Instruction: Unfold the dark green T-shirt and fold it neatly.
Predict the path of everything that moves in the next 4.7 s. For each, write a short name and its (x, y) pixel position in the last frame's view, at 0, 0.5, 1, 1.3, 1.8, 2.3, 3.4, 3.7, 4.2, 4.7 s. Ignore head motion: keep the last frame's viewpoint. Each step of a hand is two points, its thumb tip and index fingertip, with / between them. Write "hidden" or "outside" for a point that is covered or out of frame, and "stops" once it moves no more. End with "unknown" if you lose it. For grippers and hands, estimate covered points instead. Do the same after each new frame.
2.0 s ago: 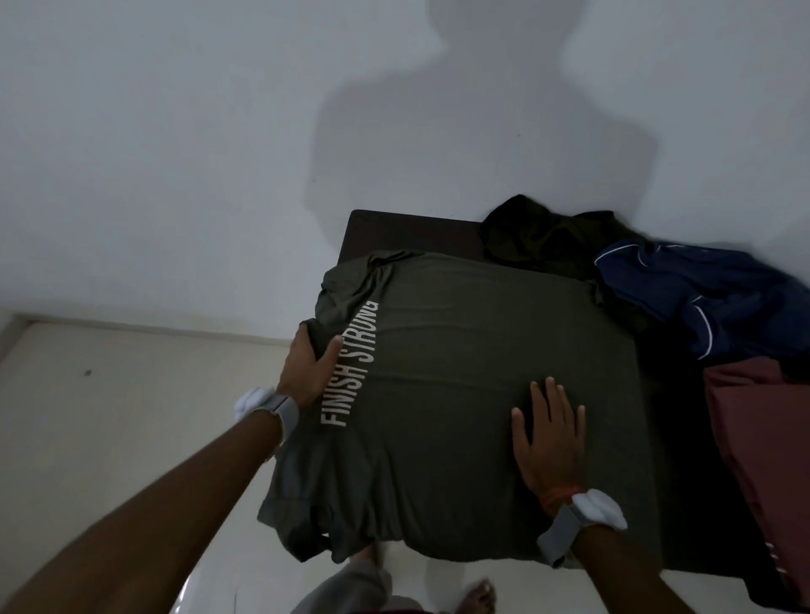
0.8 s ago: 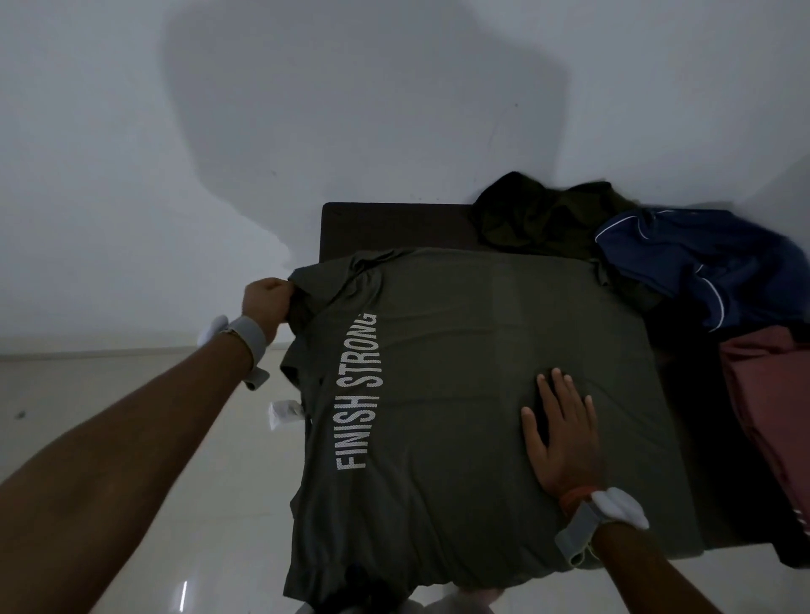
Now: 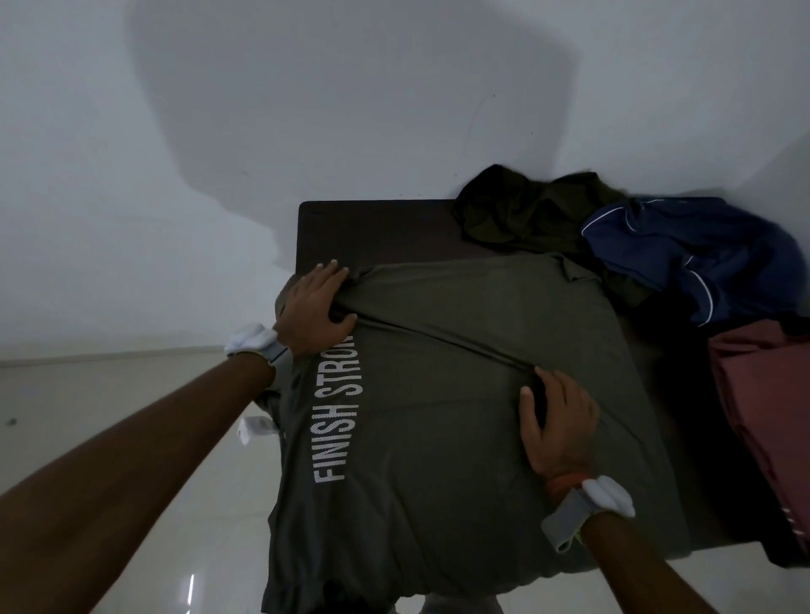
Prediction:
dark green T-shirt with FINISH STRONG print: (462, 424) (470, 425) (491, 460) (493, 498) (473, 497) (456, 393) (457, 301) (460, 324) (458, 342) (465, 357)
left hand: (356, 315)/(343, 269) (365, 312)/(364, 301) (411, 429)/(378, 387) (415, 509)/(376, 439) (351, 452)/(347, 435) (407, 344)/(369, 346) (325, 375)/(330, 348) (309, 400)/(315, 383) (333, 443)/(332, 415) (336, 466)/(323, 445)
right hand: (531, 387)/(543, 366) (533, 318)/(528, 259) (563, 394)/(561, 345) (588, 484)/(579, 418) (610, 413)/(621, 404) (613, 321)/(603, 313) (610, 350)/(600, 335) (627, 367)/(617, 351) (611, 415)/(600, 386) (619, 419)/(621, 407)

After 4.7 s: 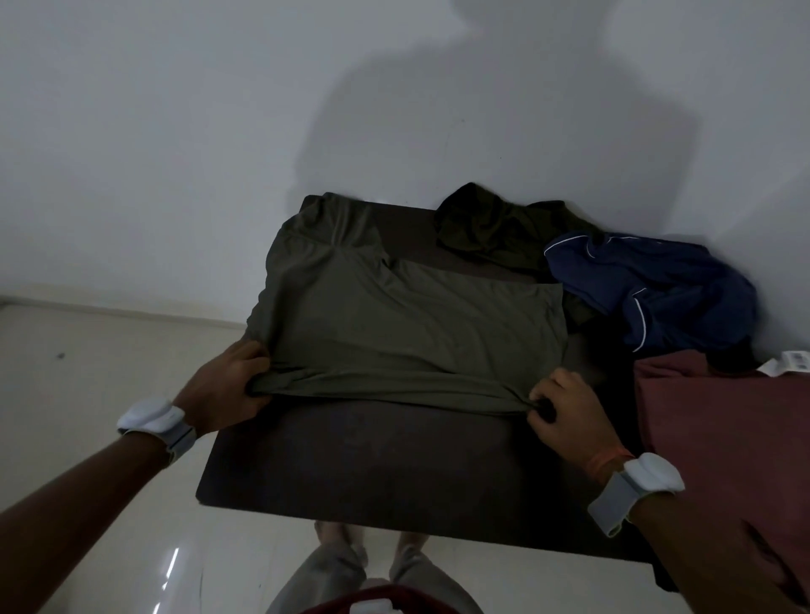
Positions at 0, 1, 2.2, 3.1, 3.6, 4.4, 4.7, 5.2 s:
dark green T-shirt with FINISH STRONG print: (399, 332) (378, 426) (393, 412) (398, 388) (400, 378) (403, 375) (402, 380) (398, 387)
left hand: (266, 395)/(264, 381) (167, 560)/(187, 538) (323, 449)/(320, 401) (306, 310)/(290, 282) (345, 269)/(336, 244) (393, 359)/(377, 316) (382, 406)/(373, 369) (385, 465)/(375, 422)
right hand: (536, 418)/(536, 406) (592, 592)/(575, 555) (477, 463)/(499, 427) (502, 327)/(520, 312) (489, 296)/(512, 278) (426, 353)/(449, 323) (453, 401)/(471, 373) (404, 457)/(426, 420)

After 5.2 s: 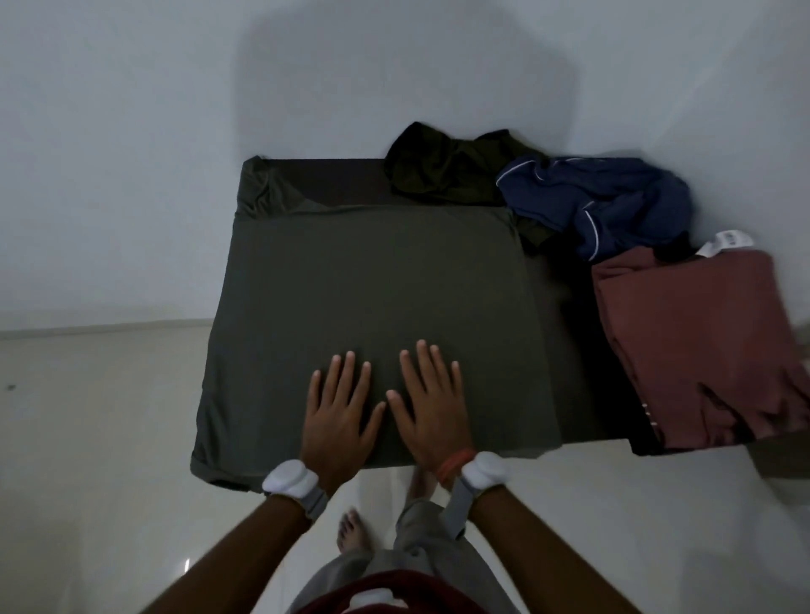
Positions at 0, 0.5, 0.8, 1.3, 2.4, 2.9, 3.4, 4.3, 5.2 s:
dark green T-shirt with FINISH STRONG print: (377, 329) (374, 342) (378, 347) (379, 352) (371, 343) (363, 337) (362, 339) (364, 343) (375, 359)
left hand: (378, 403)/(361, 367) (251, 447)/(226, 416) (207, 473)/(242, 478) (230, 482)/(276, 472) (204, 404)/(236, 408) (193, 399)/(211, 406) (142, 403)/(160, 398) (213, 473)/(218, 497) (233, 498)/(237, 477)
right hand: (395, 392)/(410, 355) (483, 437)/(509, 411) (496, 464)/(536, 436) (491, 470)/(513, 465) (357, 429)/(357, 437) (331, 406)/(333, 416) (335, 395)/(337, 414) (341, 398)/(338, 416) (487, 468)/(483, 460)

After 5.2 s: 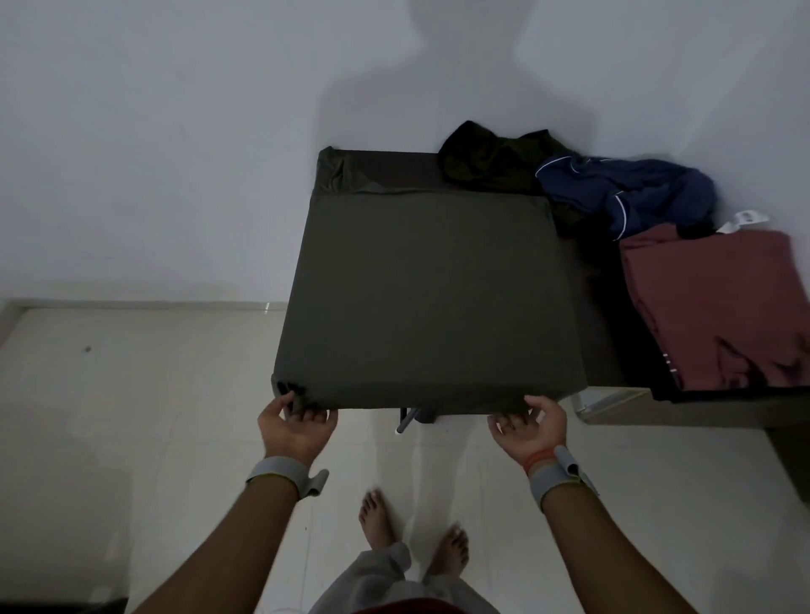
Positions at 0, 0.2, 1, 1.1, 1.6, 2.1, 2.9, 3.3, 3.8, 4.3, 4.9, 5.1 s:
dark green T-shirt with FINISH STRONG print: (428, 297) (431, 305) (443, 291) (443, 287) (432, 263) (433, 267) (430, 265) (430, 266) (431, 268) (430, 279) (432, 302) (433, 302)
left hand: (306, 397)/(307, 387) (290, 400)/(290, 387) (254, 348)/(252, 354) (254, 330)/(252, 335) (296, 251)/(298, 263) (340, 302)/(348, 286) (366, 308)/(361, 288) (355, 348)/(350, 306) (313, 342)/(314, 336) (310, 358)/(307, 360) (322, 384)/(315, 384) (337, 364)/(327, 361)
right hand: (519, 399)/(516, 395) (543, 400)/(537, 396) (591, 375)/(594, 376) (597, 362)/(597, 363) (588, 301)/(582, 300) (546, 317)/(535, 290) (515, 313)/(523, 296) (513, 342)/(534, 315) (551, 355)/(549, 355) (563, 365)/(559, 367) (560, 390)/(562, 391) (547, 372)/(550, 371)

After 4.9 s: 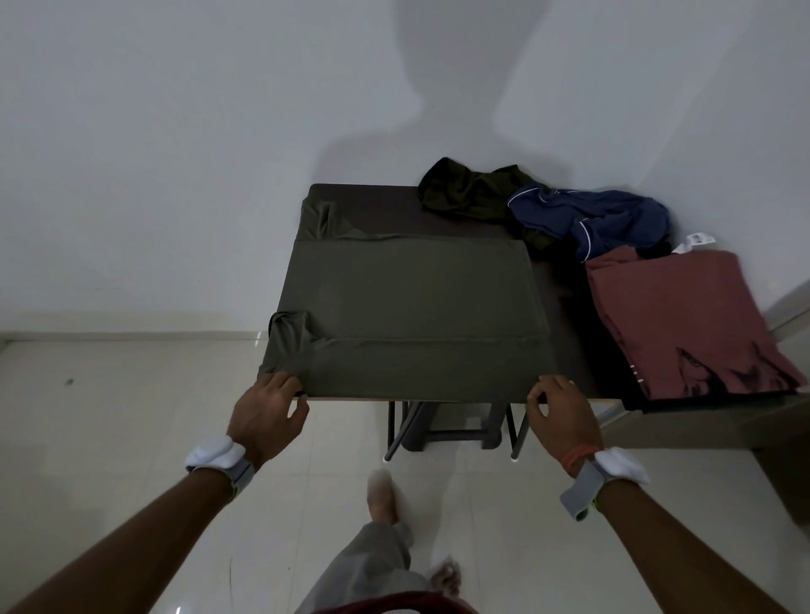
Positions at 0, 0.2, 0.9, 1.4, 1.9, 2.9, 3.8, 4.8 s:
left hand: (303, 399)/(296, 400) (317, 380)/(308, 378) (340, 269)/(337, 263) (332, 244)/(348, 225) (331, 231)/(321, 232) (299, 269)/(305, 265) (300, 295)/(301, 301) (306, 305)/(297, 310)
right hand: (534, 403)/(536, 402) (521, 385)/(523, 383) (488, 290)/(500, 272) (515, 269)/(512, 245) (514, 254)/(514, 248) (531, 294)/(536, 281) (547, 320)/(542, 306) (549, 312)/(542, 306)

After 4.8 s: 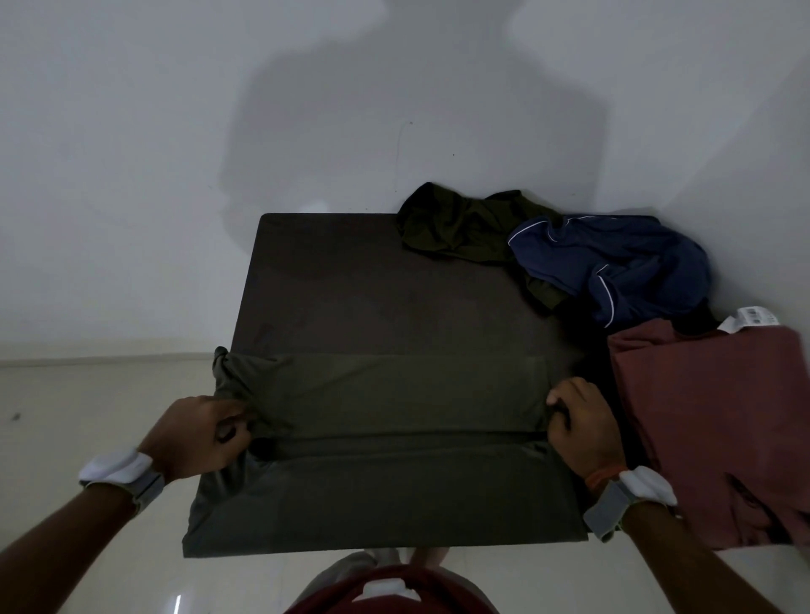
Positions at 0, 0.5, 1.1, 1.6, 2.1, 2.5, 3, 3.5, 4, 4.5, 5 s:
dark green T-shirt with FINISH STRONG print: (386, 449) (382, 451) (387, 451) (388, 444) (364, 450) (337, 454) (334, 459) (352, 455) (343, 458) (347, 451) (372, 447)
left hand: (246, 427)/(235, 434) (303, 409)/(301, 377) (269, 396)/(242, 369) (213, 407)/(229, 431) (218, 419)/(222, 421) (192, 413)/(207, 414) (177, 407)/(172, 406) (187, 473)/(201, 458) (206, 403)/(212, 385) (267, 425)/(282, 390) (397, 423)/(396, 380)
right hand: (563, 414)/(554, 406) (472, 401)/(483, 367) (502, 395)/(523, 367) (419, 403)/(424, 384) (274, 427)/(293, 449) (253, 421)/(252, 436) (263, 415)/(264, 413) (261, 453)/(287, 444) (251, 452)/(273, 435) (322, 423)/(338, 425) (482, 431)/(517, 424)

